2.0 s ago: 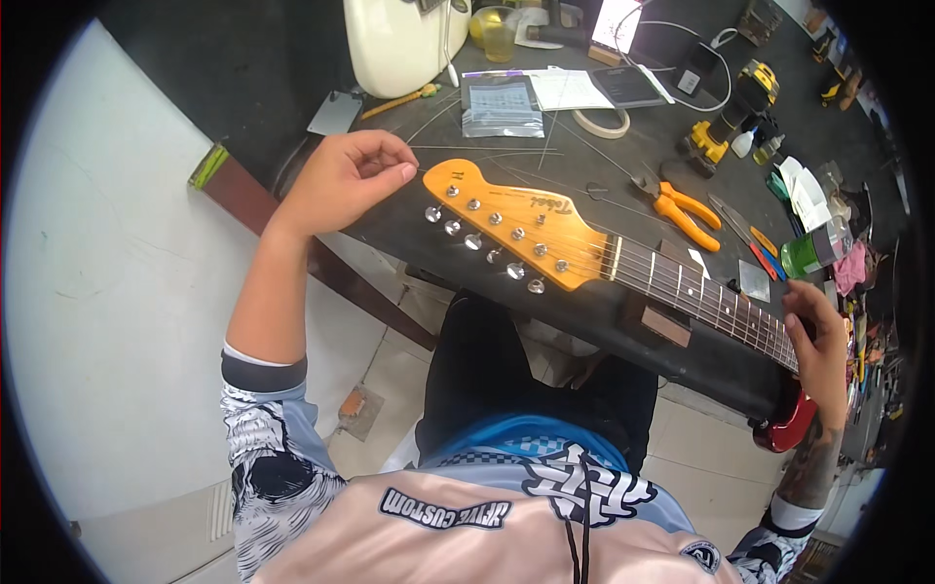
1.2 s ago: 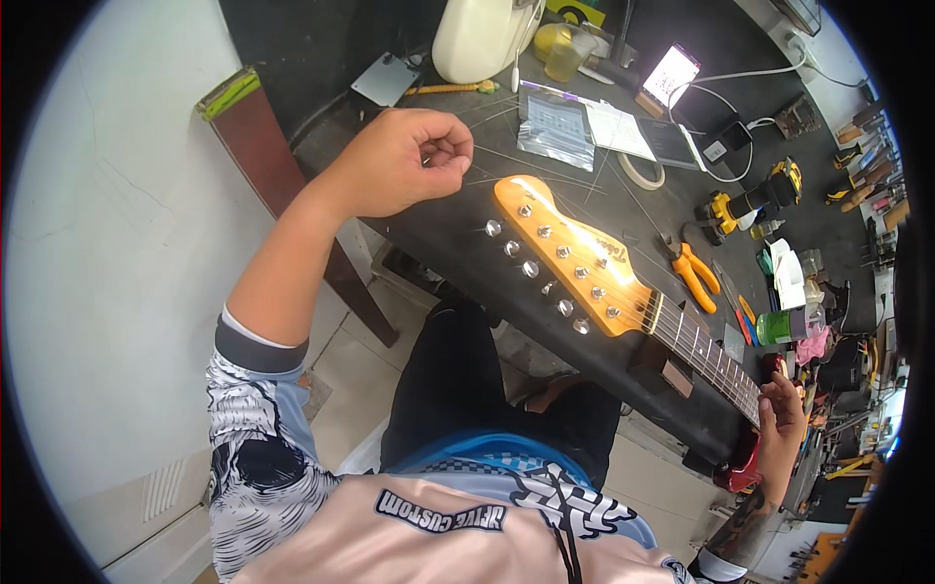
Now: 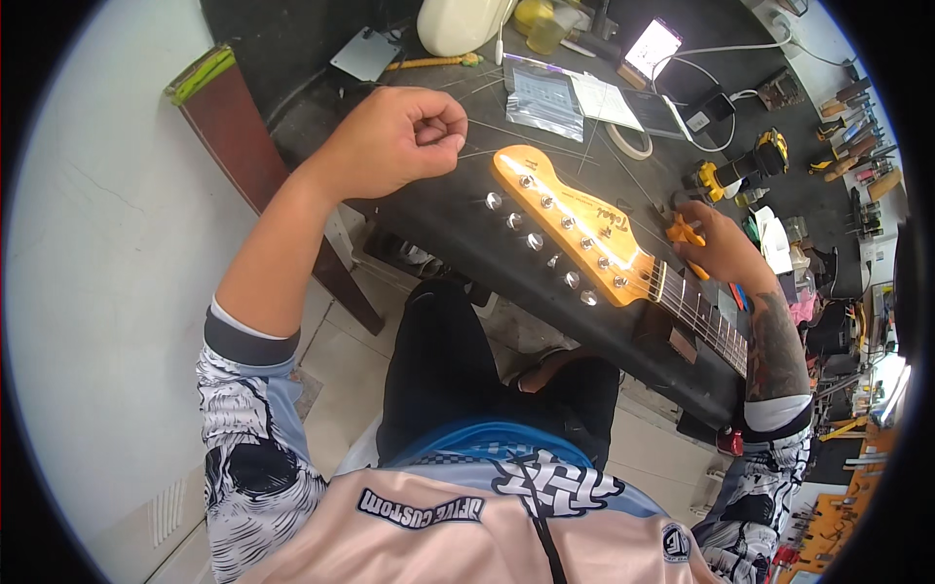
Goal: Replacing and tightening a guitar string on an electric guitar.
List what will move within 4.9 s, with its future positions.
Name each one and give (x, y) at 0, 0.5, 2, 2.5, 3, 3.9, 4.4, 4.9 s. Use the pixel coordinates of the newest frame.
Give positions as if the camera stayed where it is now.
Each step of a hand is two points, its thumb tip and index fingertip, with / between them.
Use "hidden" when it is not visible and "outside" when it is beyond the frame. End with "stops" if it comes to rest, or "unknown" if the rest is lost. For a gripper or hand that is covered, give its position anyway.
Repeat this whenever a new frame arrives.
orange-handled cutting pliers: (684, 234) (678, 230) hidden (616, 398) (468, 316) (438, 269) (463, 251) (485, 308)
thin steel guitar string: (621, 212) (643, 212) (639, 218) (637, 221) (650, 230) (647, 229) (660, 238) (674, 300)
left hand: (453, 147)/(446, 143) (433, 140)/(432, 132) (443, 148)/(443, 140) (449, 140)/(448, 136) (446, 142)/(445, 136) (437, 129)/(434, 127) (446, 141)/(442, 131) (474, 199)/(485, 194)

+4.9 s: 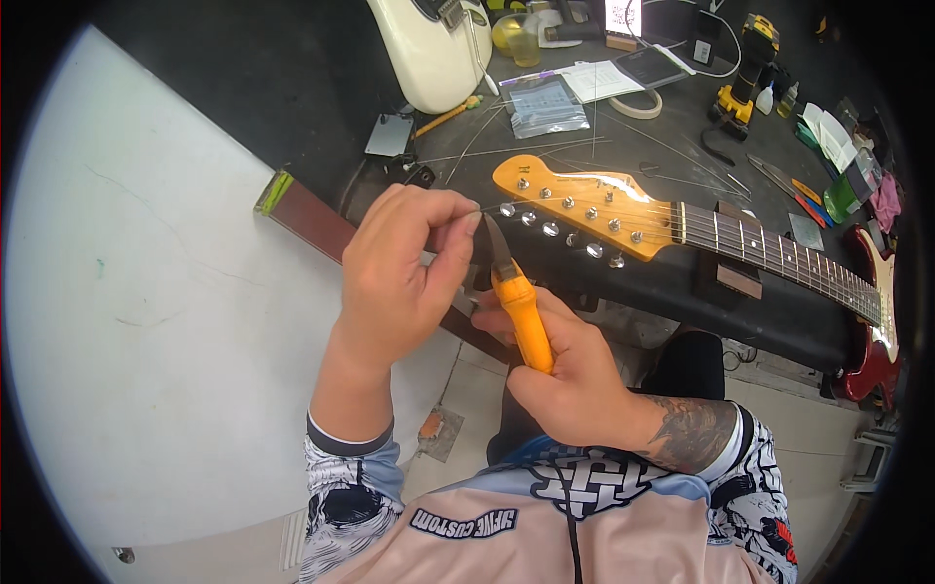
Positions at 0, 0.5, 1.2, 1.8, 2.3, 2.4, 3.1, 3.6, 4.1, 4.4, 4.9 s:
orange-handled cutting pliers: (517, 298) (548, 316) (565, 328) (533, 363) (541, 384) (545, 384) (573, 444) (757, 155) (772, 181) stops
thin steel guitar string: (679, 234) (713, 287) (748, 304) (646, 198) (694, 248) (698, 255) (722, 349) (734, 188) (729, 178) (722, 191) (548, 150)
left hand: (457, 215)/(460, 208) (493, 248)/(499, 234) (509, 266)/(523, 254) (481, 338)/(482, 331) (513, 367)/(519, 371) (513, 365)/(520, 373) (487, 344)/(491, 345) (511, 109)/(523, 133) (589, 82)/(587, 109) (595, 93)/(597, 100) (535, 140)/(545, 128)
right hand: (518, 369)/(479, 317) (547, 386)/(507, 339) (562, 389)/(538, 367) (552, 390)/(540, 357) (565, 396)/(568, 372) (568, 395)/(572, 372) (617, 452)/(596, 416) (767, 183)/(765, 147) (623, 93)/(618, 83) (640, 99)/(642, 96) (567, 139)/(579, 128)

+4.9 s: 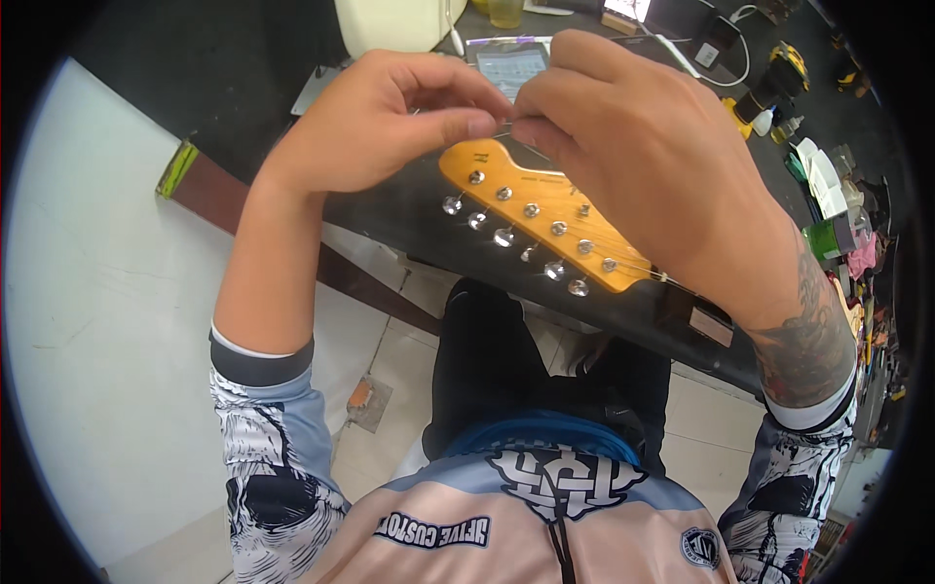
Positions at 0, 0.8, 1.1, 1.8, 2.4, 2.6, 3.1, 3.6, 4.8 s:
thin steel guitar string: (505, 131) (506, 156) (507, 155) (500, 166) (511, 176) (501, 180) (702, 211) (677, 198) (475, 182)
left hand: (490, 116)/(505, 102) (487, 156)/(501, 143) (497, 156)/(505, 140) (493, 157)/(503, 143) (488, 172)/(500, 149) (472, 187)/(486, 157) (395, 173)/(413, 161) (390, 170)/(406, 158) (390, 192)/(466, 177)
right hand: (535, 124)/(553, 111) (548, 172)/(548, 135) (541, 169)/(538, 136) (523, 155)/(529, 141) (550, 178)/(542, 166) (543, 180)/(536, 171) (524, 209)/(540, 199) (525, 223)/(523, 178) (501, 202)/(501, 185)

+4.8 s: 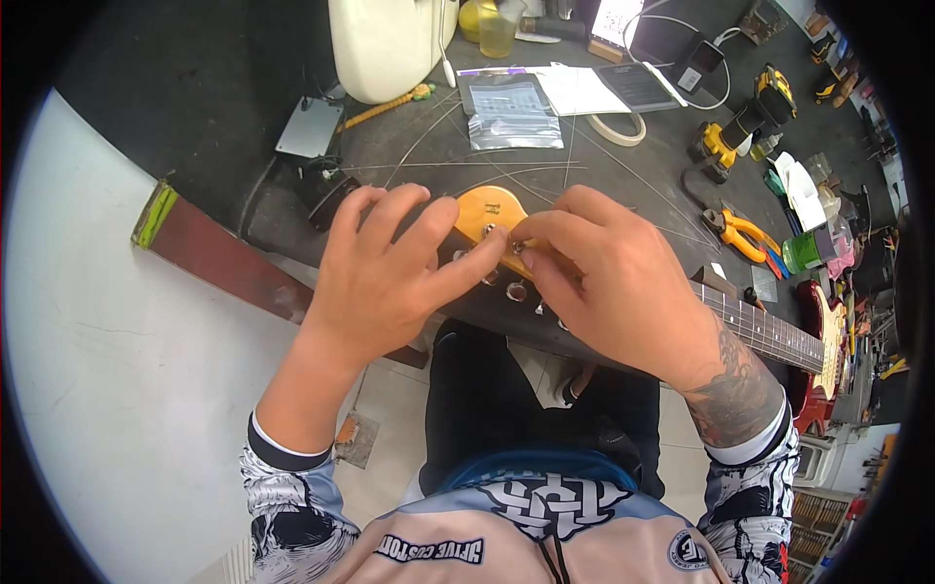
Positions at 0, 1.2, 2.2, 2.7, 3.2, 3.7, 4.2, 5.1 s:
yellow and black cordless drill: (747, 120) (747, 120) (743, 100) outside (340, 410) (373, 397) (377, 399) (383, 396)
thin steel guitar string: (507, 235) (715, 290) (711, 307) (728, 276) (730, 292) (697, 280) (698, 279) (701, 292)
chrome tuning peg: (462, 258) (462, 258) (462, 258) (462, 258) (462, 258) (462, 258) (462, 258) (468, 237)
left hand: (414, 240)/(495, 228) (443, 160)/(450, 89) (747, 111)/(740, 101) unknown
right hand: (533, 257)/(531, 238) (531, 271)/(532, 253) (484, 286)/(489, 276) (530, 240)/(516, 219) (537, 238)/(521, 215) (552, 245)/(520, 215) (553, 243)/(519, 215) (550, 228)/(524, 213)

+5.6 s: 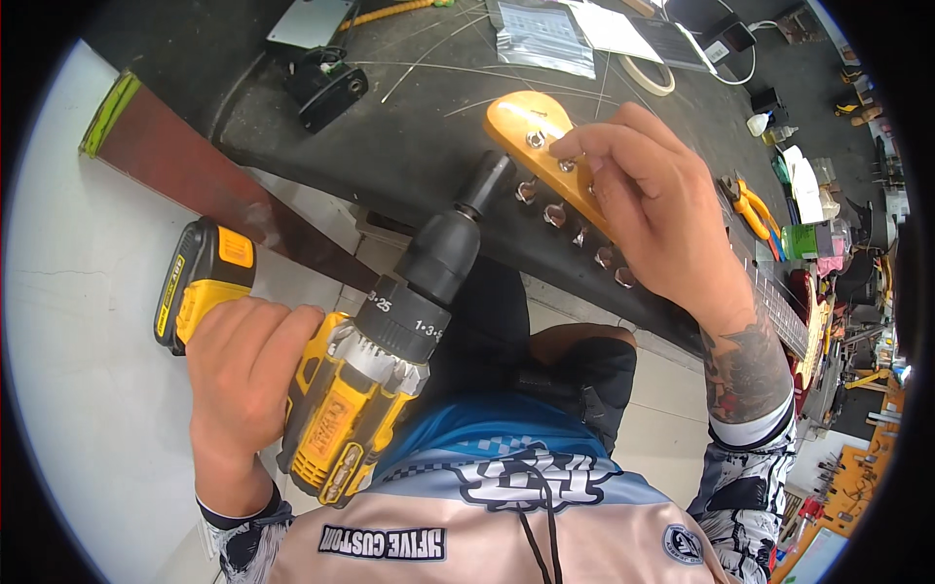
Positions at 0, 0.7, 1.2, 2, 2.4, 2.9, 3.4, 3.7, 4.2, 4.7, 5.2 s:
yellow and black cordless drill: (373, 365) (368, 368) (366, 365) (363, 361) (361, 361) (360, 359) (359, 360) (357, 360) (354, 355) (348, 346) (347, 342)
thin steel guitar string: (763, 273) (764, 277) (763, 277) (765, 278) (764, 277) (764, 276) (763, 277) (769, 284) (746, 261) (721, 239) (694, 217)
right hand: (607, 160)/(568, 149) (609, 159)/(572, 150) (611, 158)/(571, 147) (607, 156)/(569, 144) (607, 157)/(571, 142) (605, 156)/(571, 144) (609, 155)/(568, 142) (609, 157)/(565, 141) (604, 151)/(565, 141) (594, 149)/(559, 141) (616, 200)/(565, 175)

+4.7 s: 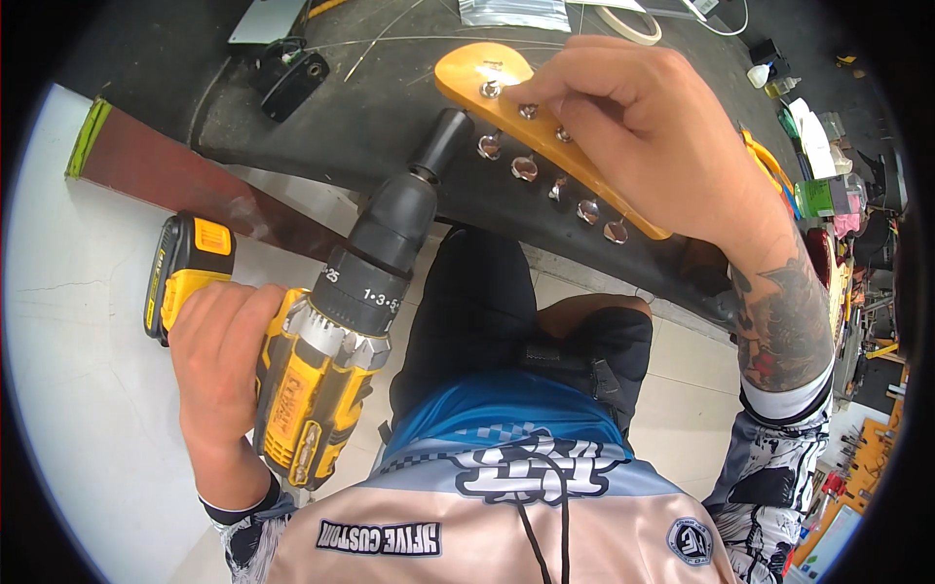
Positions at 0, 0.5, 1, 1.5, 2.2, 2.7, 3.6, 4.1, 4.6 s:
yellow and black cordless drill: (332, 336) (335, 332) (324, 333) (320, 332) (320, 336) (315, 332) (266, 310) (157, 323) hidden
thin steel guitar string: (730, 194) (699, 174) (697, 169) (693, 173) (698, 175) (683, 171) (713, 185) stops
chrome tuning peg: (457, 117) (456, 120) (445, 120) (446, 121) (447, 122) (436, 122) (358, 122) (431, 133) (431, 133)
left hand: (279, 326)/(274, 286) (293, 320)/(281, 295) (280, 321)/(273, 287) (281, 317)/(275, 286) (278, 321)/(272, 285) (278, 315)/(269, 283) (230, 291)/(238, 251) (209, 387)/(196, 335) unknown
right hand: (569, 92)/(529, 90) (596, 140)/(537, 123) (602, 143)/(530, 123) (617, 153)/(543, 116) (637, 165)/(642, 120) (639, 169)/(635, 113) (848, 336)/(855, 320) (843, 380)/(847, 370) (751, 445)/(754, 442)

